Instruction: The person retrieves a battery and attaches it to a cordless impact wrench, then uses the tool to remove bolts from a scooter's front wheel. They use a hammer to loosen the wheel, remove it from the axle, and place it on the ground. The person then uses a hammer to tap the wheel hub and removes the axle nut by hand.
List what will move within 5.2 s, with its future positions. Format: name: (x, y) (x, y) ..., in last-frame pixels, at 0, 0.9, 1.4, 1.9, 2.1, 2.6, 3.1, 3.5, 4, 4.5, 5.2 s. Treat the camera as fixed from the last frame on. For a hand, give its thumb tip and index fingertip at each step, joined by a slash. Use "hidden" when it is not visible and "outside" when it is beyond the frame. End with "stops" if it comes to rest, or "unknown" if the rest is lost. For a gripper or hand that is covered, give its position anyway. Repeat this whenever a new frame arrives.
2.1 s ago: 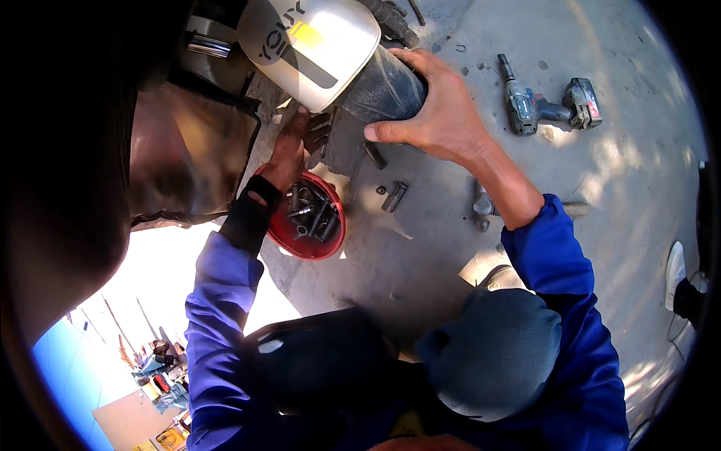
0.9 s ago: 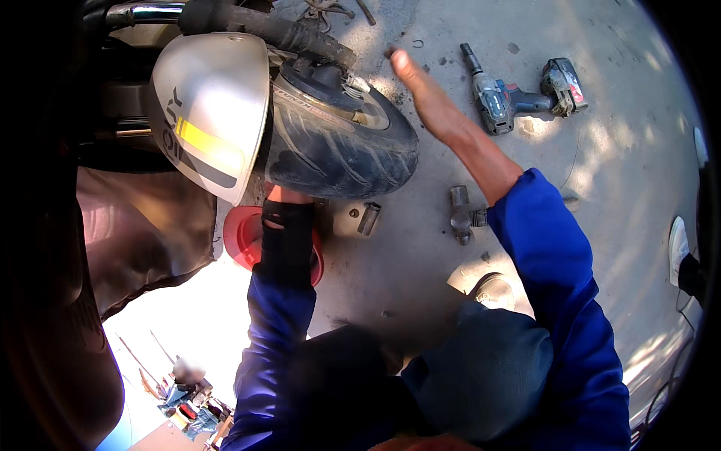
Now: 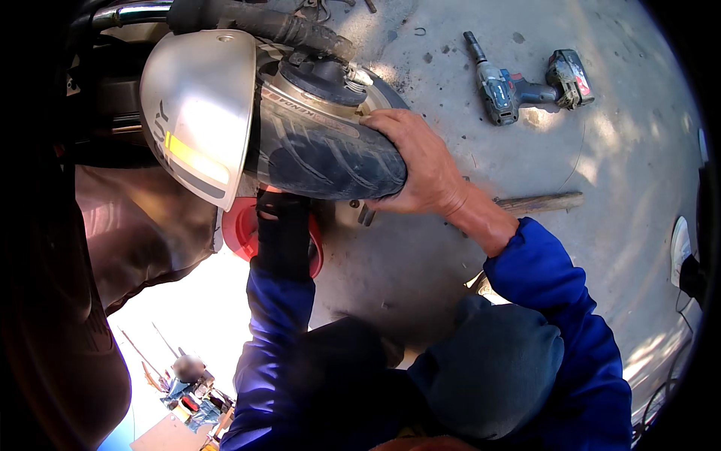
scooter wheel with black tire: (329, 138) (335, 129) (342, 109) (336, 106) (331, 123) (354, 101) (340, 99) (342, 99) (337, 117) (344, 114) hidden
black drum brake plate: (322, 80) (322, 80) (322, 80) (309, 68) hidden hidden hidden hidden (340, 75) (340, 75) (330, 77)
right hand: (368, 193)/(362, 119) (373, 197)/(379, 109) (363, 96)/(372, 56) (345, 66)/(354, 32) (350, 146)/(359, 67) (363, 132)/(365, 46) (354, 135)/(358, 48) (361, 130)/(367, 51) (337, 190)/(348, 112) (353, 101)/(371, 51) (315, 97)/(317, 57)

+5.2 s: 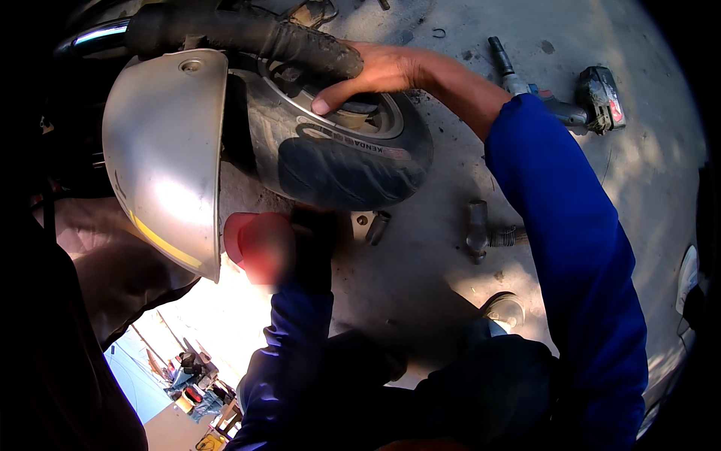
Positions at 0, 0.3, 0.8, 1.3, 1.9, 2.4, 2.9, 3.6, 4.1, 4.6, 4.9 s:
scooter wheel with black tire: hidden hidden hidden (338, 142) (466, 192) (605, 324) (598, 340) (528, 373) (517, 374) (515, 401) (522, 407)
black drum brake plate: (336, 86) (333, 83) (386, 57) (324, 70) stops
right hand: (318, 112)/(323, 59) (328, 106)/(314, 46) (376, 37)/outside (382, 204)/(393, 114) (505, 274)/(575, 187) (591, 398)/(657, 370) (613, 379)/(651, 377) (502, 405)/(521, 408) (488, 404)/(493, 404) (489, 426)/(499, 423) (495, 426)/(507, 422)

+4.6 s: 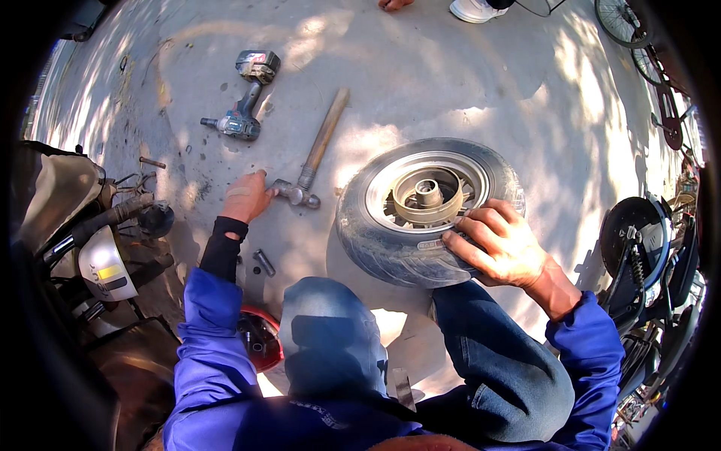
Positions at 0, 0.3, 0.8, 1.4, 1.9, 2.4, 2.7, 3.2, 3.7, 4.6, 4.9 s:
scooter wheel with black tire: (428, 206) (429, 198) (448, 192) (442, 203) (433, 219) (432, 222) (424, 205) (430, 170) (434, 150) (409, 235) (407, 256)
small ring-shaped wheel bearing: hidden hidden outside hidden hidden hidden hidden (297, 179) (312, 186) (256, 137) (327, 145)
left hand: (275, 191)/(263, 172) (335, 72)/(328, 67) outside (372, 36)/(366, 30) (404, 210)/(421, 206) (409, 216)/(417, 207) (306, 119)/(314, 108) (302, 176)/(308, 170) (315, 184)/(321, 181) (259, 135)/(264, 124) (341, 150)/(345, 141)
right hand: (468, 248)/(449, 233) (462, 240)/(440, 220) (466, 241)/(455, 223) (459, 262)/(450, 249) (457, 282)/(450, 281) (451, 285)/(442, 279) (465, 232)/(466, 192) (488, 170)/(477, 171) (508, 120)/(491, 123) (449, 287)/(442, 262) (437, 304)/(424, 305)

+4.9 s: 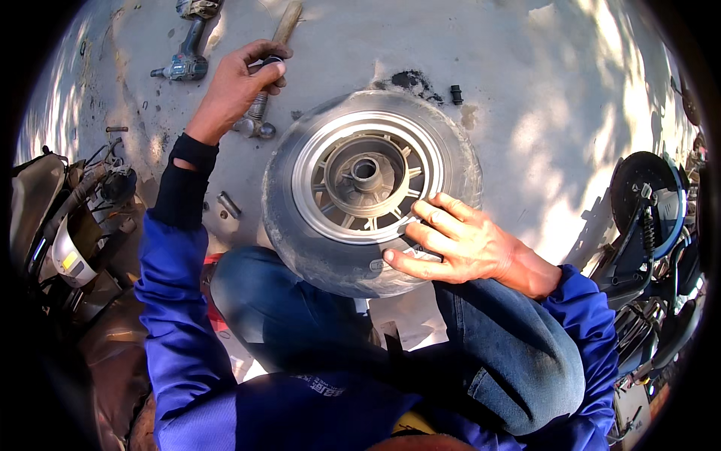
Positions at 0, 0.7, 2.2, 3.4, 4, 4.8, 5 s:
scooter wheel with black tire: (370, 188) (381, 192) (379, 176) (444, 124) (487, 110) (464, 130) (463, 132)
small ring-shaped wheel bearing: (270, 64) hidden (162, 151) stops
short black spacer sleeve: (456, 95) (459, 79) (169, 138) stops
left hand: (286, 66)/(293, 57) (442, 79)/(446, 70) (281, 145)/(265, 99) (316, 196)/(286, 169) (189, 268)/(177, 264) (214, 270)/(206, 266) (216, 265)/(209, 264)
right hand: (410, 251)/(389, 254) (419, 257)/(397, 253) (427, 226)/(408, 216) (532, 171)/(573, 116) (539, 153)/(524, 142) (490, 189)/(493, 166) (490, 192)/(492, 169)

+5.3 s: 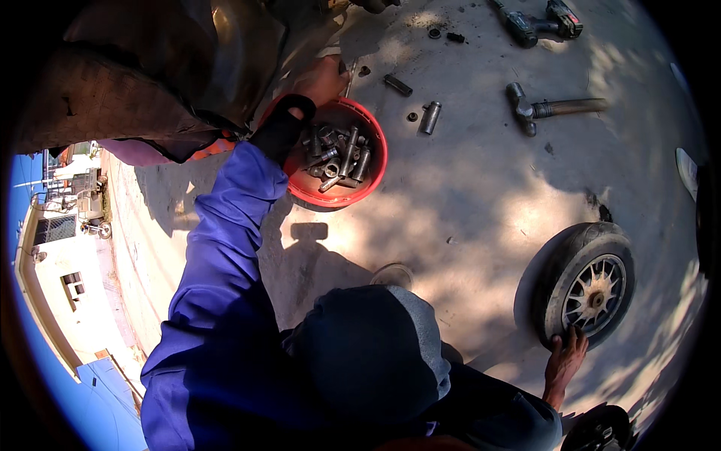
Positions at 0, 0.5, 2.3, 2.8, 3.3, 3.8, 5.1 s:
scooter wheel with black tire: (586, 288) (587, 295) (589, 286) (587, 286) (585, 278) (574, 292) (560, 276)
red hard hat holding sockets: (330, 152) (330, 152) (313, 208) (307, 104) (337, 114) stops
small black-handled valve tool: hidden hidden hidden hidden (353, 135) (358, 111) (549, 371)
left hand: (349, 78)/(338, 73) (348, 105)/(342, 96) (329, 253)/(324, 247) (317, 130)/(330, 128) (352, 143)/(358, 126) (362, 126)/(362, 109) (557, 252)/(561, 210)
right hand: (558, 341)/(571, 327) (552, 343)/(568, 332) (546, 344)/(573, 321) (542, 346)/(570, 323) (537, 337)/(564, 319) (517, 328)/(546, 319) (546, 368)/(548, 373)

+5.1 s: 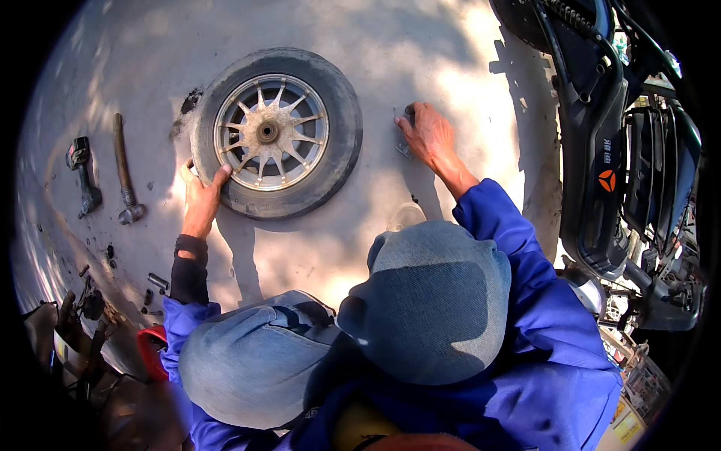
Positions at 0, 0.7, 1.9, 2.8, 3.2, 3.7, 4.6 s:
scooter wheel with black tire: (274, 133) (291, 152) (286, 159) stops
small black-handled valve tool: (408, 114) (382, 123) (308, 187) (305, 195) hidden hidden hidden
left hand: (226, 167)/(199, 161) (239, 192)/(224, 191) (289, 201)/(279, 189) (286, 200)/(279, 192) (281, 204)/(277, 195) stops
right hand: (401, 120)/(414, 112) (381, 105)/(373, 110) (300, 192)/(300, 184) (299, 198)/(295, 192) (294, 212)/(289, 203) (286, 215)/(282, 205) (286, 212)/(284, 205)

